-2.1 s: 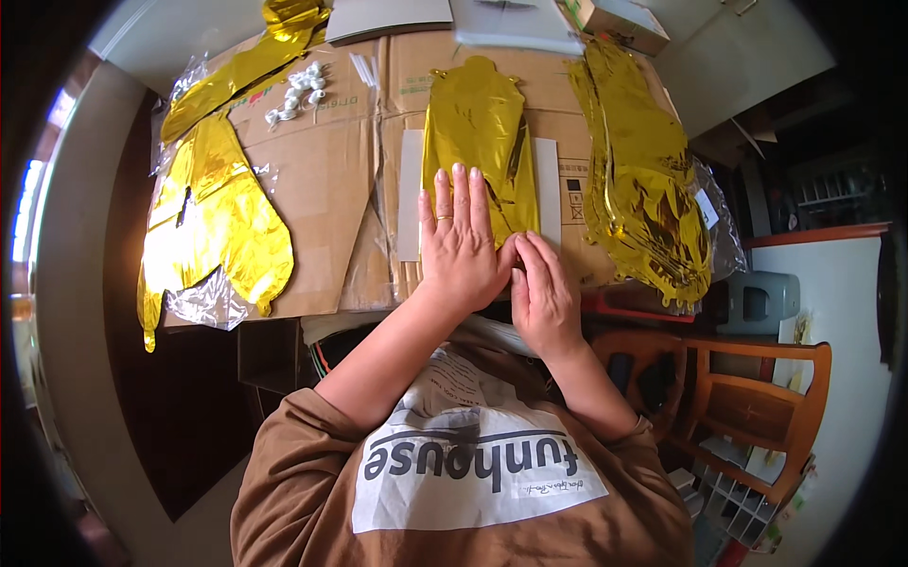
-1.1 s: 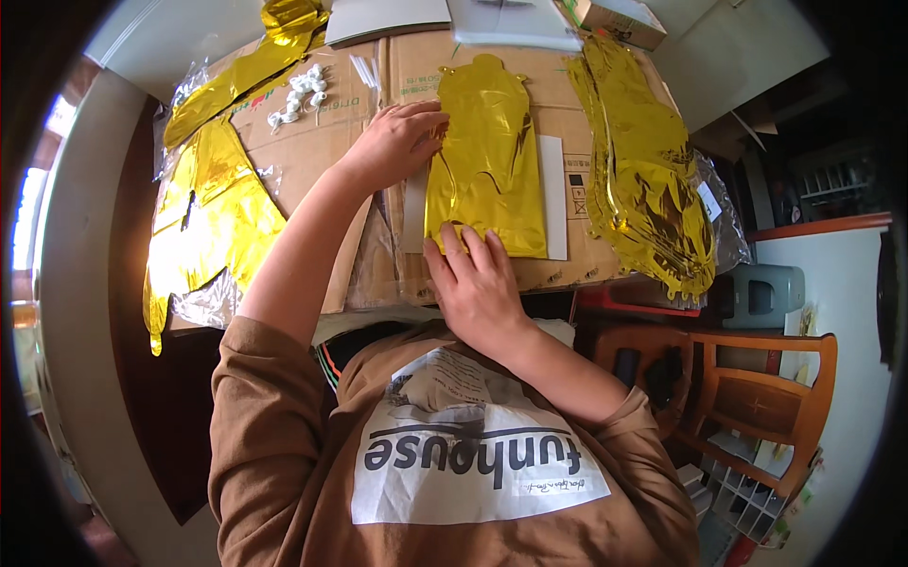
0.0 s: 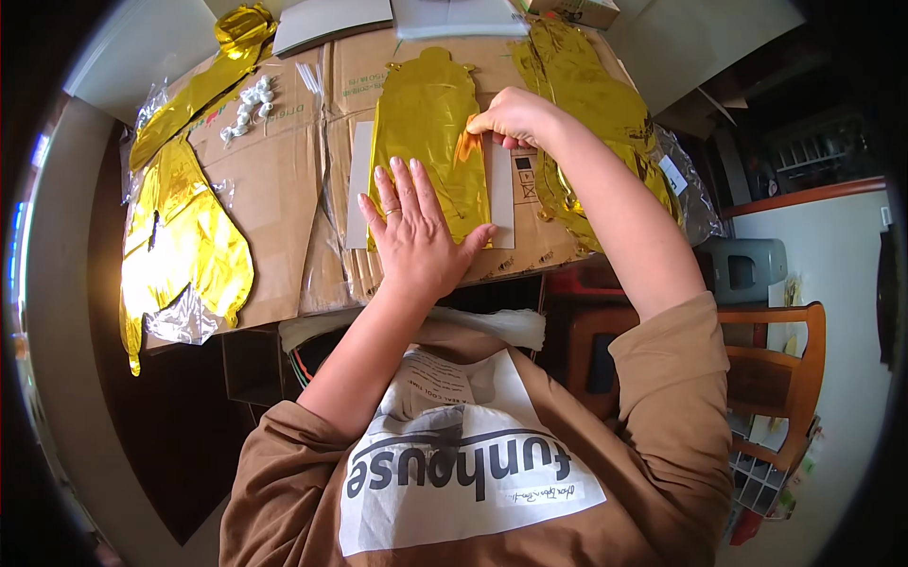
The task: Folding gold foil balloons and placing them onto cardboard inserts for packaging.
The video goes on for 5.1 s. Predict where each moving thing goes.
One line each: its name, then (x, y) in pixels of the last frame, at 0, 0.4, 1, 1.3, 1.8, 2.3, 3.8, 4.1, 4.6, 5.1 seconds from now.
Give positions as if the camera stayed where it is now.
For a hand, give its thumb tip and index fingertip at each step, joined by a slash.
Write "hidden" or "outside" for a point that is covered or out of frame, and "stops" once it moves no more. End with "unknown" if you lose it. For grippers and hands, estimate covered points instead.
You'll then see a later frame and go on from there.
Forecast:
right hand: (466, 126)/(491, 137) (476, 119)/(479, 131) (478, 129)/(486, 137) (480, 148)/(486, 158) (476, 156)/(490, 163) (479, 172)/(491, 176) (475, 135)/(485, 143) (480, 132)/(490, 140) (483, 118)/(489, 123) (484, 116)/(491, 122)

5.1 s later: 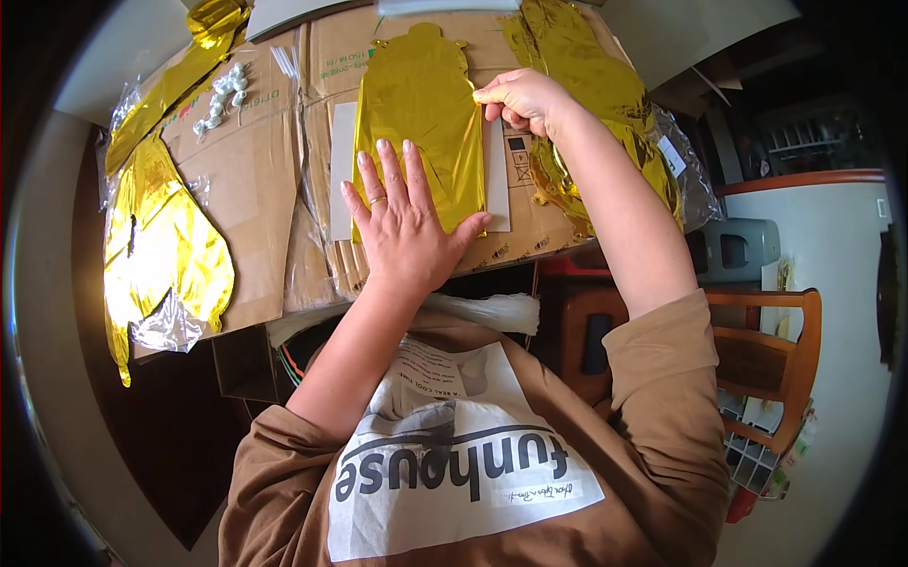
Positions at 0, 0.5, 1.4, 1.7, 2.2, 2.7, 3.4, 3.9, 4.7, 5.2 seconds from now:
gold foil balloon: (420, 126) (420, 126) (417, 126) (417, 126) (418, 126) (418, 127) (420, 129) (424, 131) (433, 142) (425, 162)
grey cardboard insert: (497, 170) (497, 170) (497, 170) (497, 170) (497, 170) (492, 173) (505, 152) (509, 217) (514, 230) (504, 250)
right hand: (472, 94)/(479, 100) (476, 96)/(486, 98) (478, 197)/(482, 183) (476, 136)/(480, 129) (481, 109)/(482, 91) (500, 184)/(498, 148) (485, 216)/(483, 177) (487, 170)/(486, 134) (489, 176)/(490, 138) (493, 191)/(483, 152)

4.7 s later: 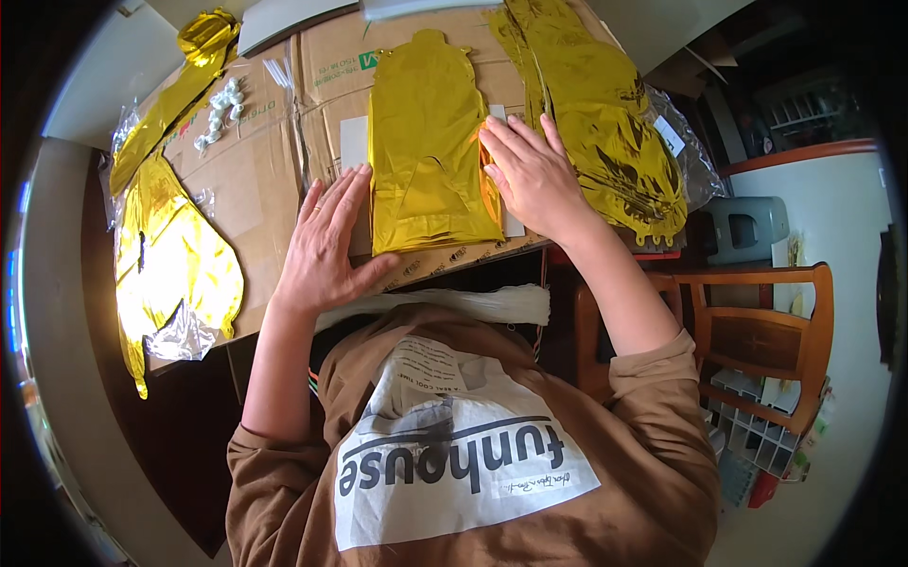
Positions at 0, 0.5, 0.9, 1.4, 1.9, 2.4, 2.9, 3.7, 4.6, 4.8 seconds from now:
gold foil balloon: (430, 139) (424, 159) (425, 164) (425, 149) (427, 148) (427, 161) (433, 162) (432, 158) (424, 159) (422, 158)
grey cardboard insert: (511, 215) (502, 236) (505, 243) (515, 245) (512, 190) (517, 189) (520, 199) (524, 204) (516, 204) (513, 203)
left hand: (397, 251)/(369, 169) (380, 285)/(360, 212) (390, 291)/(373, 224) (469, 183)/(484, 156) (463, 247)/(483, 188) (439, 272)/(421, 188) (444, 268)/(431, 186) (491, 278)/(499, 205) (473, 246)/(478, 173) (475, 245)/(481, 171)
right hand: (489, 168)/(487, 130) (494, 183)/(481, 145) (494, 190)/(482, 151) (497, 188)/(489, 154) (527, 249)/(527, 260) (520, 250)/(512, 263) (524, 262)/(519, 277) (517, 268)/(516, 284) (500, 274)/(496, 284) (486, 277)/(481, 273)

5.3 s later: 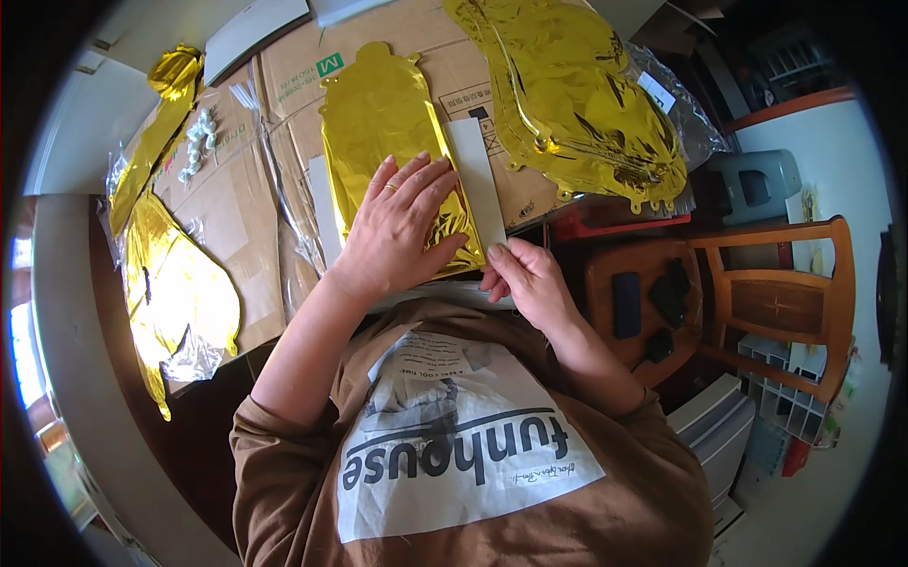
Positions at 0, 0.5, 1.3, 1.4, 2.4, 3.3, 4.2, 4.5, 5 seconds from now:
gold foil balloon: (392, 153) (389, 155) (406, 177) (403, 177) (370, 205) (373, 202) (371, 154) stops
grey cardboard insert: (478, 184) (478, 188) (483, 184) (482, 183) (458, 202) (462, 202) (461, 147) (435, 129) (436, 114)
left hand: (457, 235)/(453, 172) (457, 239)/(453, 172) (442, 122)/(392, 47) (421, 96)/(372, 35) (381, 320)/(393, 317) (353, 319)/(352, 327) (385, 230)/(356, 180) (375, 229)/(349, 182) (364, 246)/(349, 214)
right hand: (489, 245)/(484, 268) (478, 255)/(472, 261) (482, 254)/(479, 260) (485, 254)/(482, 260) (481, 264)/(479, 268) (470, 268)/(464, 266) (480, 207)/(496, 201) (450, 173)/(450, 132) (435, 204)/(427, 148)

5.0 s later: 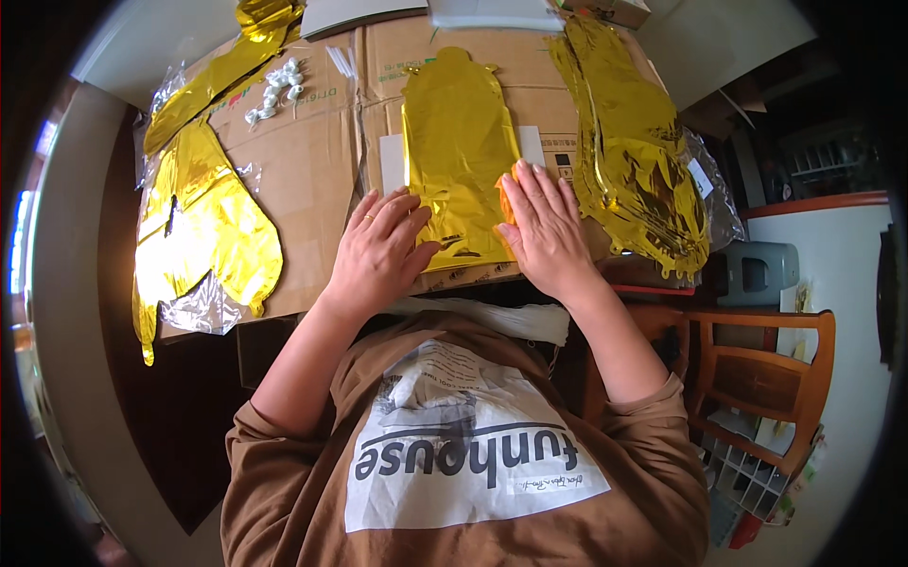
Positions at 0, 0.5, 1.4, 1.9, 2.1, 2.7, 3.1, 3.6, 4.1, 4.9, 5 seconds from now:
gold foil balloon: (460, 159) (463, 158) (462, 155) (465, 154) (466, 153) (467, 152) (468, 151) (480, 157) (476, 162) (484, 176) (483, 175)
grey cardboard insert: (531, 147) (531, 144) (533, 144) (539, 192) (540, 188) (538, 109) (661, 162) (549, 267) (549, 223) (508, 300) (508, 300)
left hand: (431, 245)/(427, 211) (414, 174)/(419, 137) (496, 233)/(459, 158) (510, 233)/(465, 163) unknown
right hand: (500, 226)/(509, 174) (501, 224)/(510, 169) (502, 223)/(512, 168) (543, 152)/(546, 116) (534, 158)/(537, 120) (558, 76)/(556, 69) (736, 127)/(727, 118) (579, 188)/(572, 182) (522, 286)/(516, 266) (542, 266)/(558, 270) (539, 263)/(555, 267)

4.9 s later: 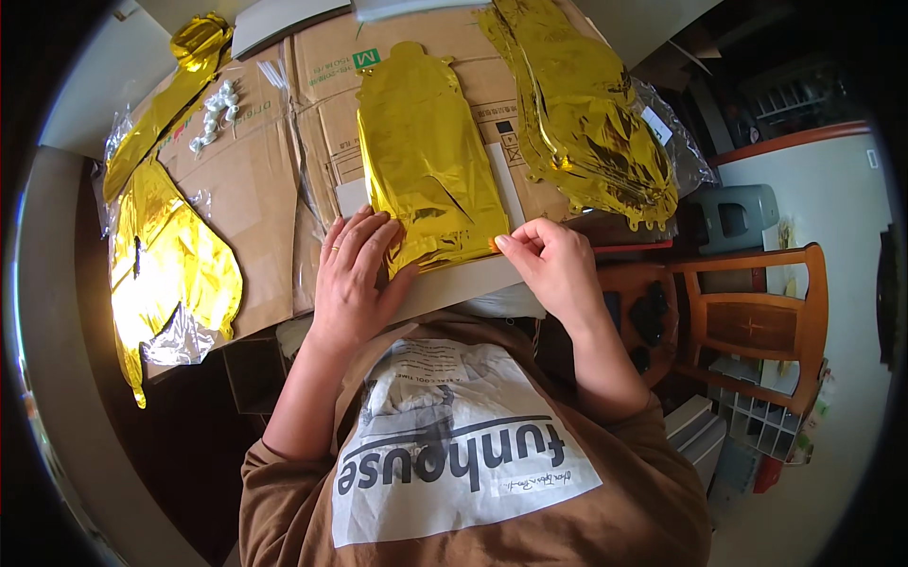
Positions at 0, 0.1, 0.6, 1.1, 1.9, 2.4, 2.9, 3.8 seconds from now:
left hand: (404, 267)/(394, 221) (405, 267)/(392, 218) (411, 267)/(390, 210) (410, 266)/(399, 224) (410, 265)/(398, 222) (407, 266)/(393, 220) (393, 281)/(374, 250) (388, 220)/(369, 220)
right hand: (501, 239)/(519, 242) (497, 237)/(515, 239) (494, 231)/(516, 227) (477, 199)/(502, 188) (495, 208)/(499, 202) (493, 217)/(499, 214) stops

